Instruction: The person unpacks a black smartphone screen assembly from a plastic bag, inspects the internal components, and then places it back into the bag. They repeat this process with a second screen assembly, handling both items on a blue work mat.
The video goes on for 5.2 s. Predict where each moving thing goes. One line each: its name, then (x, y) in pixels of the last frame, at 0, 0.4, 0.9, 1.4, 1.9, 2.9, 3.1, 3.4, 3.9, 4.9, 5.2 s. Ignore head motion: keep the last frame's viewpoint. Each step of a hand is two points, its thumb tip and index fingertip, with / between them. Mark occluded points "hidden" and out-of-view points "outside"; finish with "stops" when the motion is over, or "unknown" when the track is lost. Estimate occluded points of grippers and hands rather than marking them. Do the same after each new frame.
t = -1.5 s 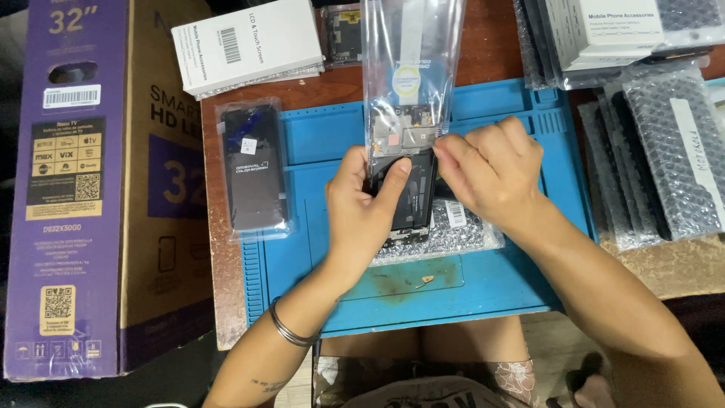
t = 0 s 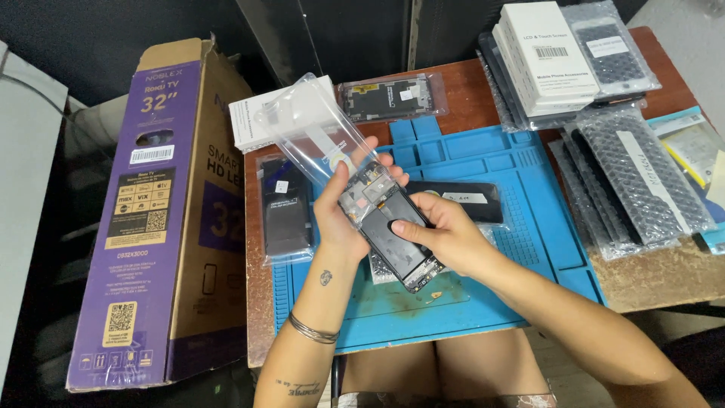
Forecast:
black smartphone screen assembly: (391, 224) (387, 210) (375, 208) (357, 208) (375, 213) (359, 208) (346, 201) (347, 195) (382, 178) (407, 156) (399, 154)
clear plastic bag with white label: (321, 138) (338, 136) (313, 142) (300, 140) (320, 142) (297, 153) (278, 153) (294, 154) (379, 175) (420, 154) (408, 153)
left hand: (342, 163)/(375, 140) (375, 176)/(398, 154) (327, 160)/(374, 146) (294, 160)/(355, 143) (317, 166)/(374, 150) (289, 166)/(349, 146) (268, 167)/(330, 142) (285, 164)/(344, 140) (403, 192)/(426, 177) (358, 163)/(352, 146) (353, 161)/(348, 153)
right hand: (392, 225)/(391, 213) (394, 207)/(421, 188) (395, 229)/(409, 173) (382, 235)/(369, 219) (373, 240)/(367, 208) (374, 272)/(389, 206) (371, 277)/(387, 199) (380, 257)/(405, 194) (392, 242)/(427, 190) (479, 159)/(483, 176) (459, 159)/(463, 154)

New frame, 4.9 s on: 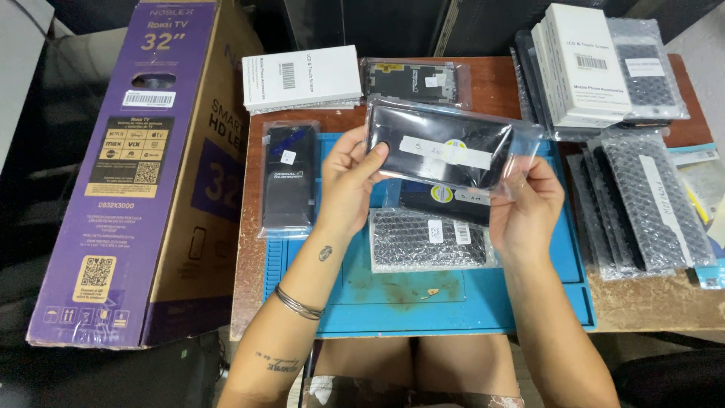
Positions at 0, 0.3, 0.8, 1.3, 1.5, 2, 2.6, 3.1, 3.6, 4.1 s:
black smartphone screen assembly: (436, 147) (425, 144) (487, 171) (472, 172) (466, 173) (363, 129) (286, 108) (286, 108) (304, 109) (322, 112)
clear plastic bag with white label: (450, 147) (436, 144) (495, 167) (475, 166) (468, 167) (358, 116) (275, 97) (273, 100) (292, 100) (313, 101)
stack of flat white LCD boxes: (301, 79) (301, 79) (301, 79) (301, 79) (301, 79) (301, 79) (289, 65) (291, 31) (667, 10) (697, 33)
left hand: (383, 147)/(378, 128) (377, 144)/(371, 134) (434, 201)/(417, 206) (445, 224)/(440, 216) (440, 218)/(451, 201) (363, 161)/(365, 152) (295, 128)/(286, 116) (290, 135)/(279, 117) (306, 135)/(296, 117) (325, 135)/(316, 115)
right hand: (510, 162)/(511, 180) (486, 159)/(491, 154) (517, 148)/(523, 146) (491, 164)/(500, 136) (485, 160)/(485, 141) (388, 105)/(393, 42) (309, 85)/(285, 58) (325, 82)/(298, 1) (651, 68)/outside (664, 75)/outside

